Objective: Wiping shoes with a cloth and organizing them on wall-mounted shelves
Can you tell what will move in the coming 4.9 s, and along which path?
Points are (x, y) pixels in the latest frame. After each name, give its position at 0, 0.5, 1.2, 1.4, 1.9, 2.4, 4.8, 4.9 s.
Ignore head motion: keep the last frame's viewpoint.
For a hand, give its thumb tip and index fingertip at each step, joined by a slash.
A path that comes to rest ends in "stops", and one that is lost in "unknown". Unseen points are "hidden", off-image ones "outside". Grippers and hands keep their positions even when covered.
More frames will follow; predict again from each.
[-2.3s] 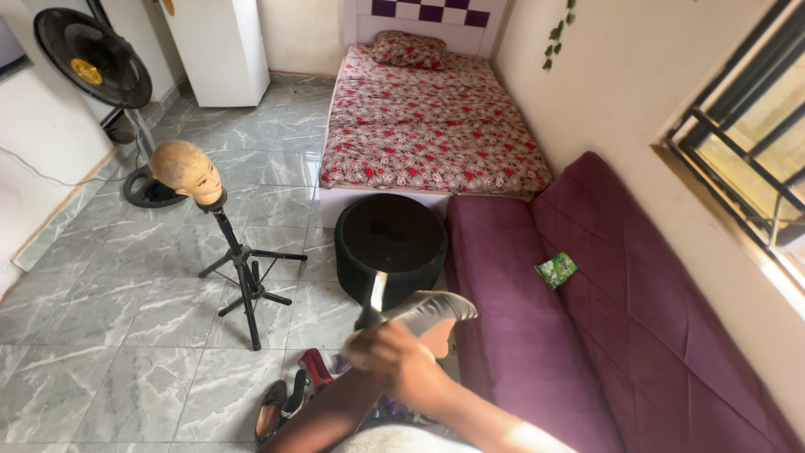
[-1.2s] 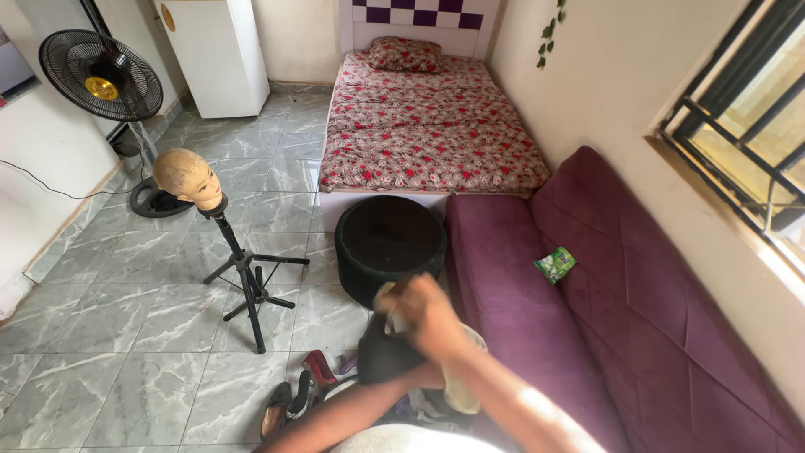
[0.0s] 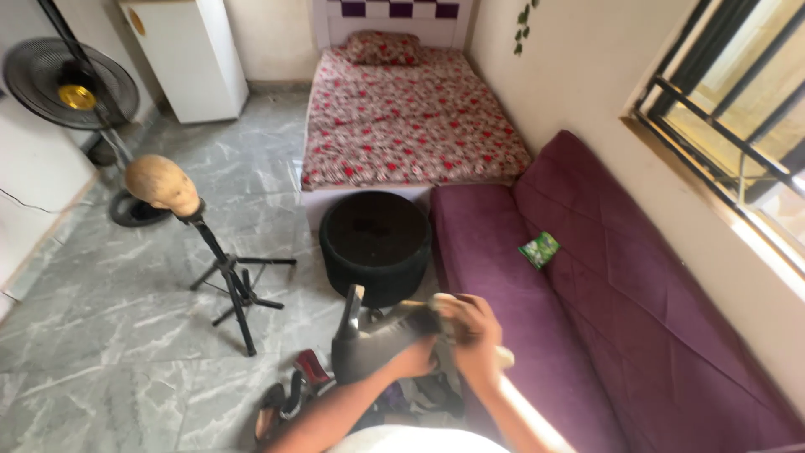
black pointed high-heel shoe: (384, 340) (358, 331) (364, 292) (359, 286) (431, 343) outside outside outside
off-white wiping cloth: (450, 321) (471, 300) (420, 283) (439, 316) (522, 415) outside hidden hidden
left hand: (437, 360)/(442, 354) (421, 333)/(422, 329) (403, 318)/(407, 308) (401, 325)/(420, 314) (421, 359)/(453, 344) outside outside outside
right hand: (456, 322)/(441, 306) (474, 296)/(467, 286) (426, 286)/(420, 272) (446, 294)/(455, 272) (520, 430)/(538, 402) outside unknown

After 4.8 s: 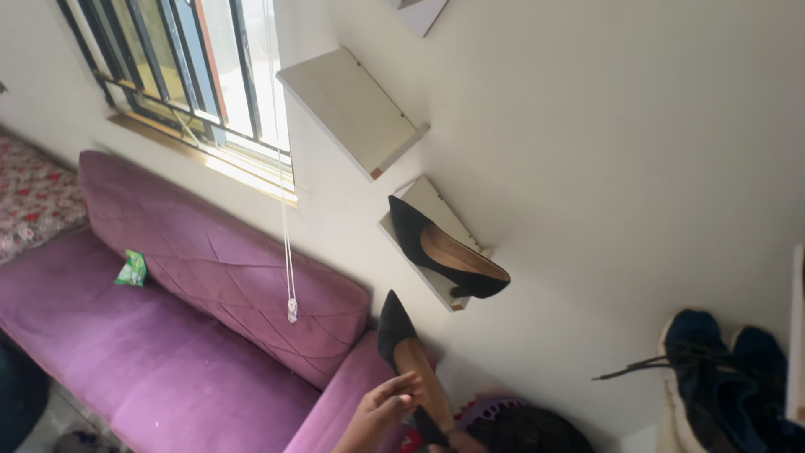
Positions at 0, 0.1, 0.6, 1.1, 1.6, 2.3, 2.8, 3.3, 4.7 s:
black pointed high-heel shoe: (410, 365) (416, 362) (537, 219) (491, 207) (483, 214) (491, 209) (497, 211) (509, 228) hidden
black pointed high-heel shoe: (447, 254) (447, 254) (447, 254) (457, 252) (463, 251) (469, 243) (480, 238) (491, 254) hidden
off-white wiping cloth: hidden hidden (573, 327) (537, 271) (540, 272) (545, 276) (555, 272) (493, 325) outside
left hand: (405, 399)/(412, 376) (380, 388)/(390, 373) (367, 337)/(369, 329) (466, 273)/(472, 249) (465, 257)/(473, 253) (470, 258)/(480, 248) (474, 252)/(488, 237) (398, 341)/(402, 330) outside

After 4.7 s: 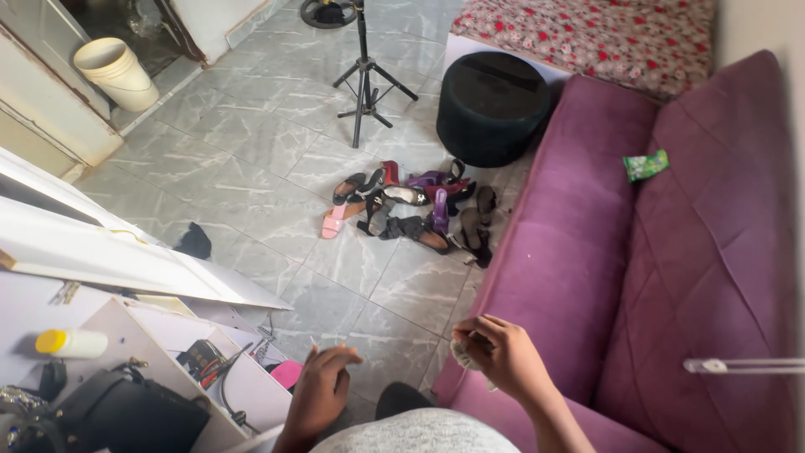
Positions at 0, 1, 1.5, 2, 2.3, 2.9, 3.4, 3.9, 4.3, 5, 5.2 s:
off-white wiping cloth: (467, 354) (453, 73) (421, 79) (429, 181) (436, 167) (425, 124) (409, 63) outside outside outside outside
red block-heel shoe: (455, 191) (455, 191) (455, 191) (455, 191) (444, 183) (410, 181) (400, 82) outside outside (412, 9) (402, 21)
left hand: (341, 373)/(360, 364) (343, 91)/(355, 88) (357, 47)/(365, 49) (367, 173)/(371, 177) (366, 156)/(374, 156) (383, 133)/(390, 133) (388, 18)/(395, 27) outside outside outside outside
right hand: (456, 339)/(456, 333) (451, 62)/(447, 65) (420, 73)/(418, 77) (414, 174)/(415, 176) (424, 158)/(428, 156) (404, 153)/(411, 152) (383, 65)/(385, 64) outside outside outside outside

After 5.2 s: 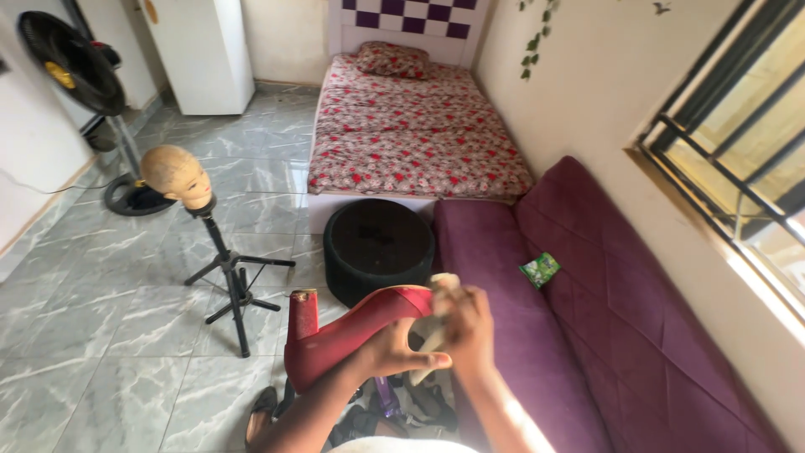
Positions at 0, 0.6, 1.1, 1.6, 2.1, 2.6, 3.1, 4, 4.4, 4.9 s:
off-white wiping cloth: (440, 308) (496, 329) (390, 367) (393, 323) (399, 341) (402, 268) (398, 234) (345, 328) (368, 320) (325, 348)
red block-heel shoe: (352, 333) (360, 339) (379, 323) (370, 313) (346, 318) (379, 289) (383, 301) (346, 247) (354, 244) (336, 230)
left hand: (448, 361)/(438, 320) (443, 365)/(417, 320) (429, 351)/(426, 332) (421, 363)/(410, 322) (419, 341)/(416, 309) (363, 274)/(359, 271) (353, 276)/(360, 284) (290, 228)/(326, 226) (287, 224)/(333, 220) (261, 206)/(312, 187)
right hand: (454, 320)/(442, 285) (446, 304)/(433, 287) (363, 375)/(345, 355) (368, 347)/(353, 336) (409, 299)/(402, 279) (401, 282)/(402, 262) (408, 238)/(402, 215) (357, 351)/(346, 337) (373, 335)/(368, 305) (327, 361)/(320, 352)

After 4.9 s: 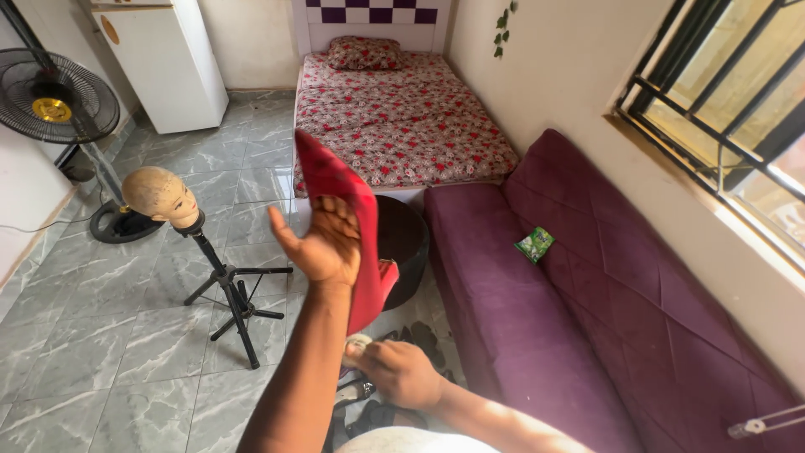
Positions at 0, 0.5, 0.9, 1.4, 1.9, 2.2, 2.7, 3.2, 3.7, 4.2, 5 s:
off-white wiping cloth: (358, 345) (405, 333) (411, 304) (415, 306) (383, 334) (387, 335) (464, 419) outside outside outside hidden
red block-heel shoe: (352, 226) (347, 234) (359, 238) (349, 236) (365, 228) (390, 250) (522, 316) outside outside outside hidden
left hand: (274, 213)/(323, 187) (260, 221)/(315, 200) (267, 230)/(323, 210) (263, 230)/(316, 205) (296, 217)/(341, 204) (356, 250)/(380, 251) (521, 327)/(528, 320) outside outside outside outside
right hand: (363, 357)/(354, 349) (409, 309)/(400, 287) (415, 298)/(416, 289) (421, 308)/(422, 299) (387, 306)/(384, 306) (378, 332)/(391, 310) (447, 422)/(455, 390) outside outside outside unknown

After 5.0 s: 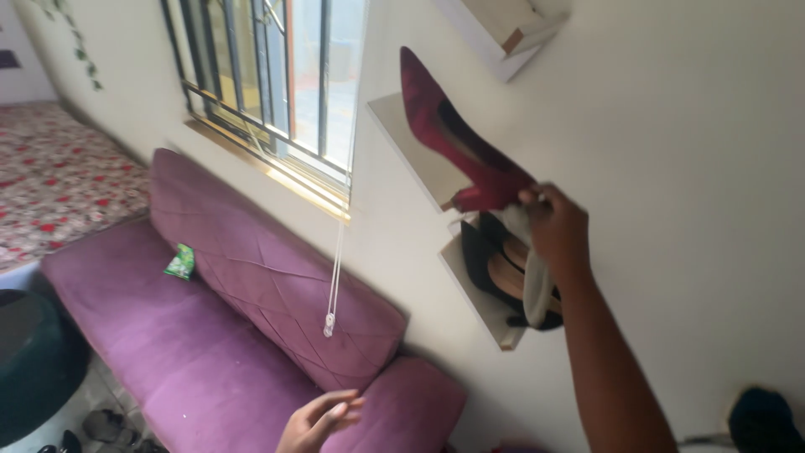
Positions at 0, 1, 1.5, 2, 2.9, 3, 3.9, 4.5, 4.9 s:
off-white wiping cloth: (533, 264) (548, 211) (534, 207) (549, 192) (551, 193) (545, 193) (543, 205) (529, 175) (509, 175)
red block-heel shoe: (459, 141) (478, 146) (477, 140) (482, 131) (481, 130) (477, 129) (486, 138) (473, 120) (456, 108)
left hand: (341, 406)/(353, 393) outside/(318, 441) (340, 434)/(348, 424) (459, 223)/(454, 192) (465, 203)/(462, 192) (466, 204)/(462, 192) (462, 214)/(455, 202) stops
right hand: (524, 197)/(527, 198) (526, 164)/(532, 164) (518, 155)/(528, 157) (521, 150)/(534, 136) (521, 151)/(535, 143) (518, 155)/(532, 147) (525, 162)/(530, 164) (510, 123)/(522, 124) (492, 124)/(506, 126)

